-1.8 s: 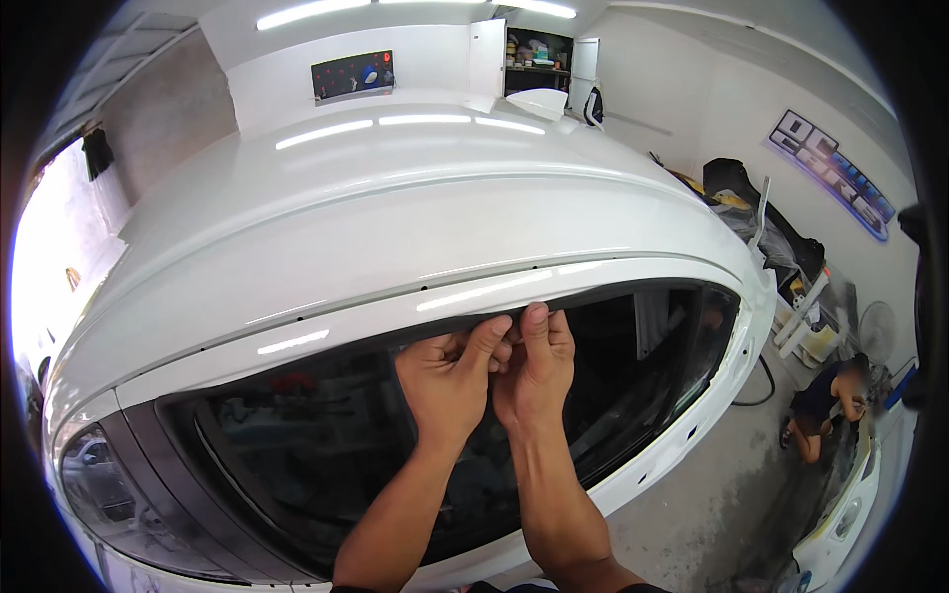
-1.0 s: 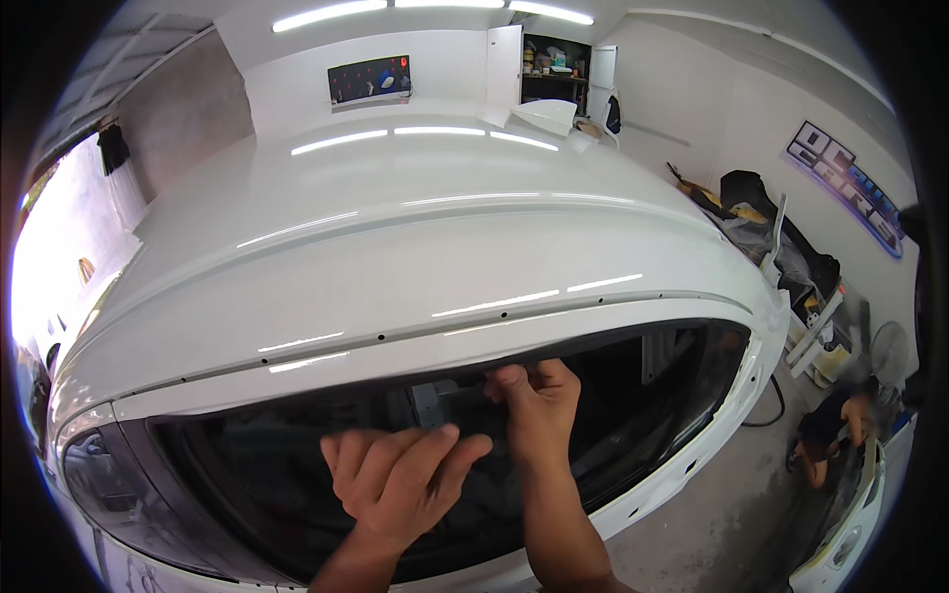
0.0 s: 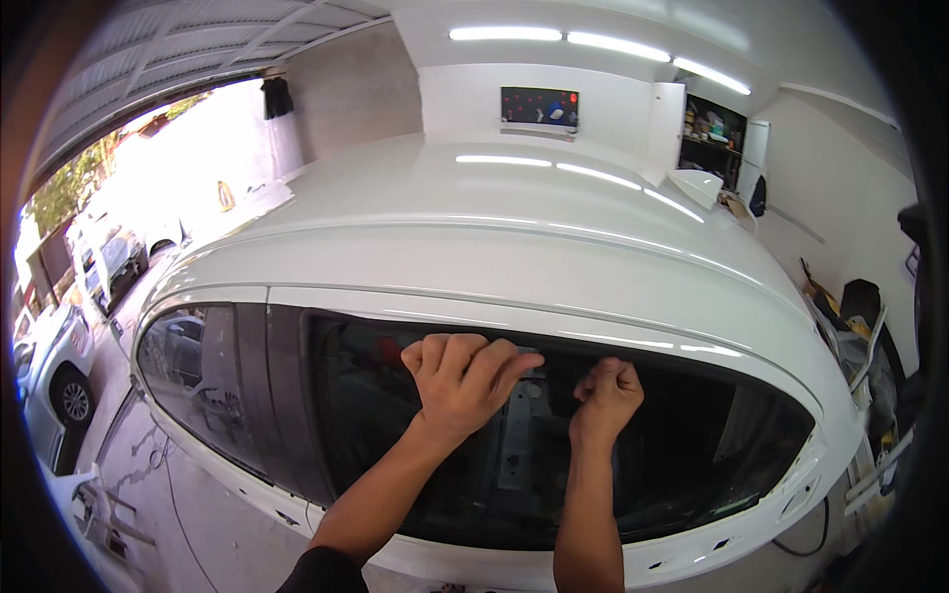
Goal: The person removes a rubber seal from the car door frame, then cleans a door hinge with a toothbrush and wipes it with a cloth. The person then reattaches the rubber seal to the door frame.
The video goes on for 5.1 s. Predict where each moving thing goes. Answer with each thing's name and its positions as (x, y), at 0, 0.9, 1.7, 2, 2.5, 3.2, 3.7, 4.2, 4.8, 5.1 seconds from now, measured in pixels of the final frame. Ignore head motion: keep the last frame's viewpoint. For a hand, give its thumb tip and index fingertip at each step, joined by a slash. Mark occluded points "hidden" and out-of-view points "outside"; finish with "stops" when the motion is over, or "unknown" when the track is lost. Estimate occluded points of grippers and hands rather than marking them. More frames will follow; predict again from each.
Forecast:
left hand: (538, 362)/(509, 344) (392, 331)/(348, 327) (352, 324)/(309, 335) (355, 350)/(378, 340) (424, 339)/(453, 339) (545, 329)/(561, 286) (476, 345)/(489, 300) (583, 341)/(594, 298) (480, 317)/(500, 276) (399, 307)/(432, 278)
right hand: (611, 353)/(593, 368) (416, 342)/(405, 341) (439, 333)/(431, 348) (606, 416)/(577, 393) (697, 357)/(684, 298) (720, 399)/(694, 375) (684, 433)/(661, 422) (717, 402)/(694, 376) (735, 368)/(716, 348) (755, 342)/(730, 321)

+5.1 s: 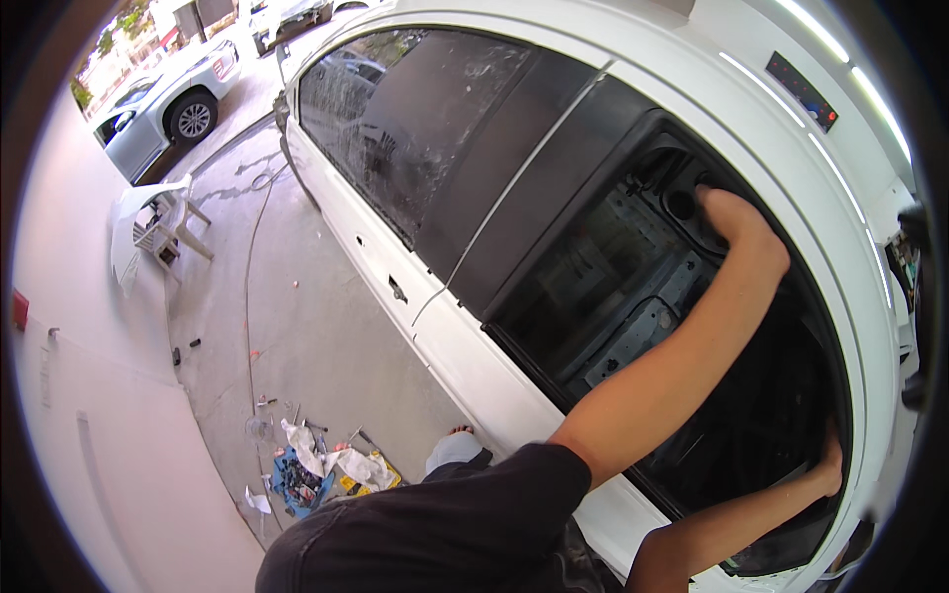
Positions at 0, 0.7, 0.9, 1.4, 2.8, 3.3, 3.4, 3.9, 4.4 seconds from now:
white rear car door: (549, 423) (549, 423) (549, 423) (549, 423) (549, 423) (577, 450) (576, 452) (460, 576) (393, 579)
left hand: (699, 177)/(726, 175) (685, 177)/(702, 182) (623, 274)/(637, 281) (352, 311)/(351, 297) (710, 284)/(693, 229) (696, 546)/(688, 518) (687, 559)/(674, 532) unknown
right hand: (843, 462)/(845, 428) (844, 441)/(849, 399) (855, 418)/(859, 380) (582, 305)/(572, 278) (675, 563)/(680, 555) outside outside outside outside

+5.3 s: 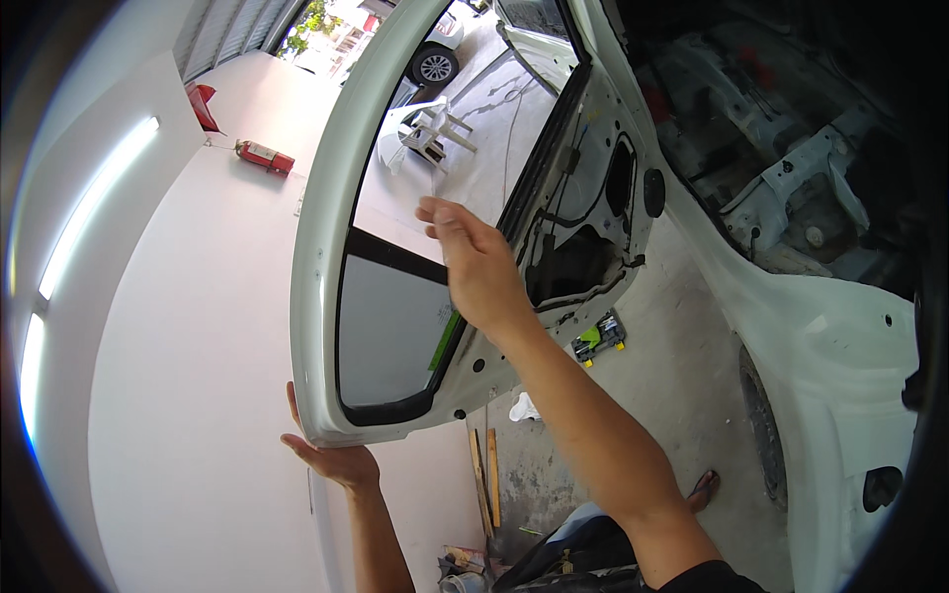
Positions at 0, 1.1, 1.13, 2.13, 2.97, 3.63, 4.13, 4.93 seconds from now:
white rear car door: (534, 222) (551, 203) (548, 211) (461, 274) (569, 207) stops
black window switch panel: hidden hidden hidden hidden (710, 239) (699, 268) (673, 276) (674, 277)
black wire with plug connector: (636, 262) (636, 262) (636, 262) (636, 262) (612, 289) (669, 254) (650, 248) (653, 260)
left hand: (280, 438)/(304, 384) (280, 433)/(269, 415) (274, 431)/(263, 416) (346, 408)/(314, 432) (629, 294)/(625, 290) (671, 277)/(669, 275) (655, 264)/(652, 259) (653, 266)/(653, 267)
right hand: (435, 217)/(421, 217) (529, 223)/(509, 230) (548, 259)/(543, 275) (709, 185)/(710, 192) (713, 252)/(709, 263) (717, 276)/(687, 295) (691, 294)/(654, 298) (678, 294)/(661, 307)

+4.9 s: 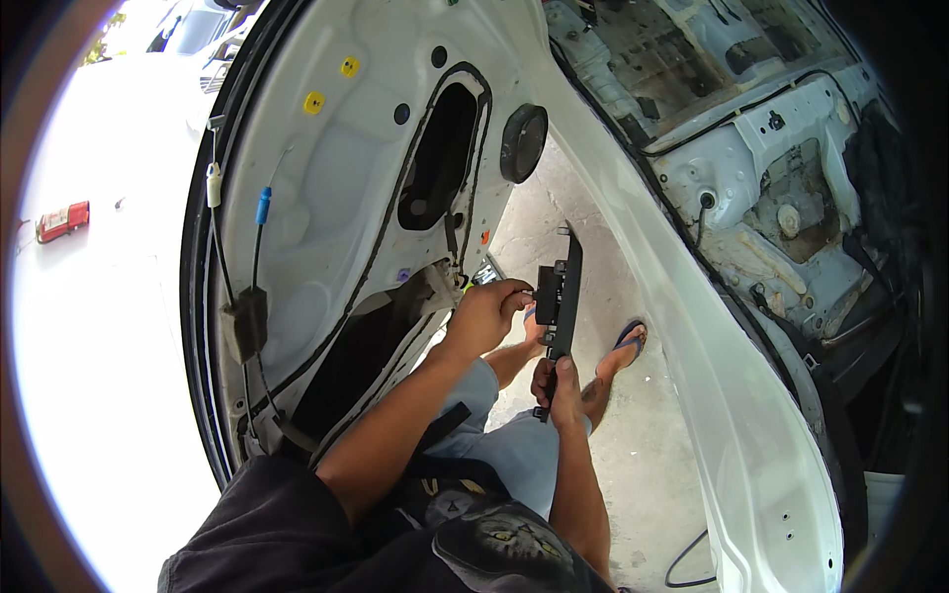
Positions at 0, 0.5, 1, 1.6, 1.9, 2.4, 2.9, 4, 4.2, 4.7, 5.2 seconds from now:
white rear car door: (341, 230) (341, 230) (341, 230) (341, 230) (330, 359) (315, 318) (311, 306) (299, 302) (294, 298) (289, 303) (285, 307)
black window switch panel: (562, 304) (509, 293) (539, 316) (541, 288) (546, 267) (568, 256) (558, 297) (555, 303) (554, 298) stops
black wire with plug connector: (522, 299) (443, 321) (454, 324) (486, 291) stops
left hand: (522, 299)/(524, 291) (508, 277)/(495, 282) (548, 306)/(523, 306) (344, 478)/(334, 477) (335, 539)/(294, 528) (328, 524)/(278, 521) (301, 503)/(249, 512) stops
right hand: (567, 354)/(540, 348) (500, 376)/(543, 348) (504, 380)/(546, 325) (511, 339)/(559, 280) (516, 292)/(564, 242) (539, 282)/(585, 249) (529, 335)/(580, 283) (524, 342)/(574, 288) stops

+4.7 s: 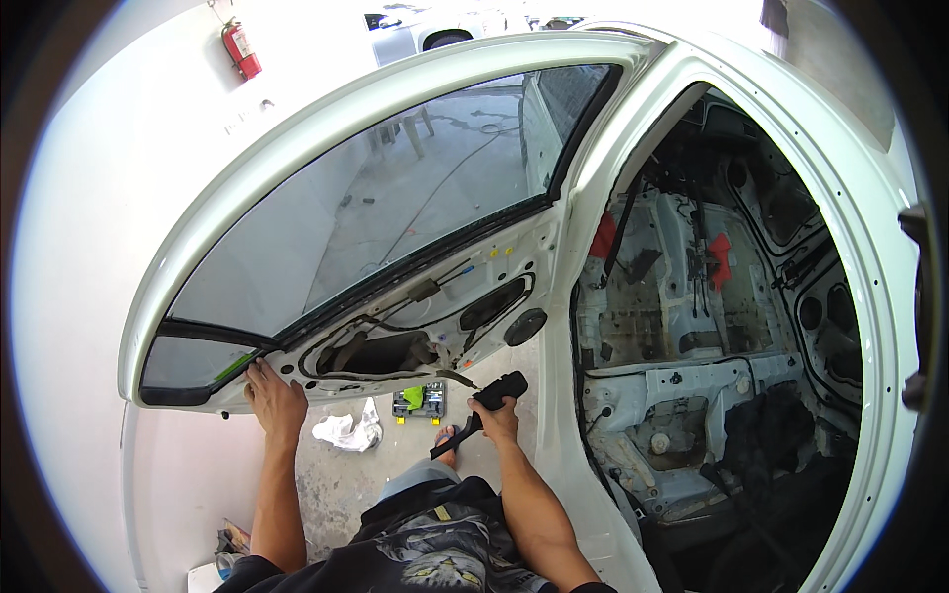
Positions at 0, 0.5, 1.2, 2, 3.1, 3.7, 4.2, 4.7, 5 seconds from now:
white rear car door: (393, 299) (392, 299) (402, 290) (422, 294) stops
black window switch panel: (494, 396) (494, 395) (495, 395) (466, 422) (413, 383) (409, 365) (375, 368) hidden hidden
black wire with plug connector: (460, 378) (460, 378) (460, 378) (461, 399) hidden hidden hidden (425, 382) (425, 382)
left hand: (290, 384)/(257, 360) (293, 385)/(259, 360) (293, 384)/(259, 359) (455, 406)/(460, 400) (396, 417)/(401, 400) (390, 373)/(415, 378) (349, 366)/(371, 366) (354, 394)/(349, 379) (360, 399)/(343, 391)
right hand: (471, 403)/(504, 400) (470, 404)/(502, 401) (474, 405)/(511, 395) (444, 433)/(477, 418) (423, 384)/(409, 384) (390, 372)/(418, 361) (387, 347)/(393, 344) (511, 372)/(522, 372) (627, 394)/(658, 406)

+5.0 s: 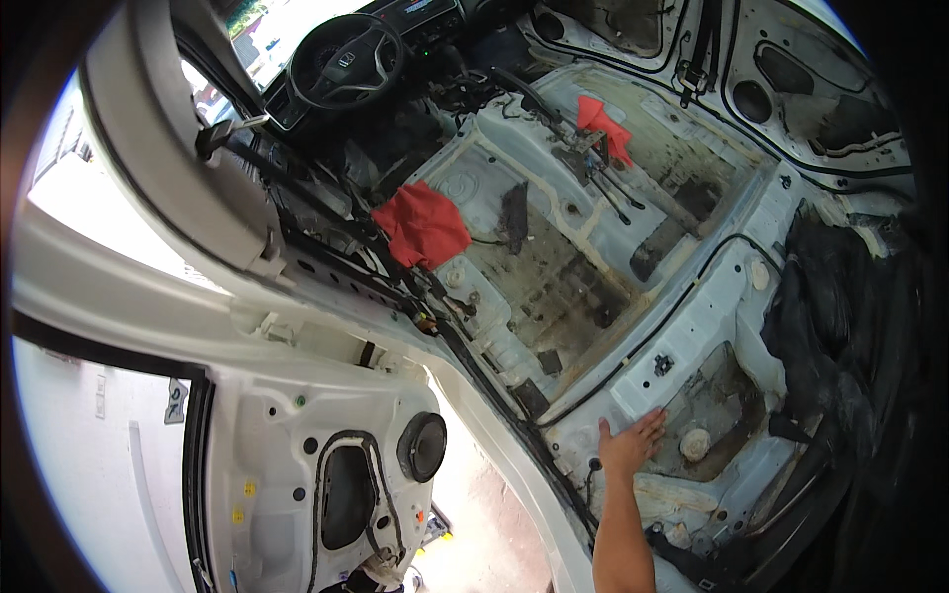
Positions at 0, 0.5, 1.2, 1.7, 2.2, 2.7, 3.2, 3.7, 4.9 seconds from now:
white rear car door: (282, 504) (282, 504) (282, 504) (282, 504) (282, 504) (282, 504) (282, 504) (268, 542) (217, 562)
black wire with plug connector: (371, 583) (371, 583) (371, 583) (371, 583) (371, 583) (371, 583) (371, 583) (371, 583) (351, 571)
right hand: (610, 422)/(663, 406) (617, 427)/(661, 413) (620, 421)/(661, 409) (315, 260)/(339, 187) (155, 165)/(224, 81) (151, 167)/(221, 80) (152, 170)/(220, 82) (189, 170)/(234, 89) (349, 574)/(360, 562)

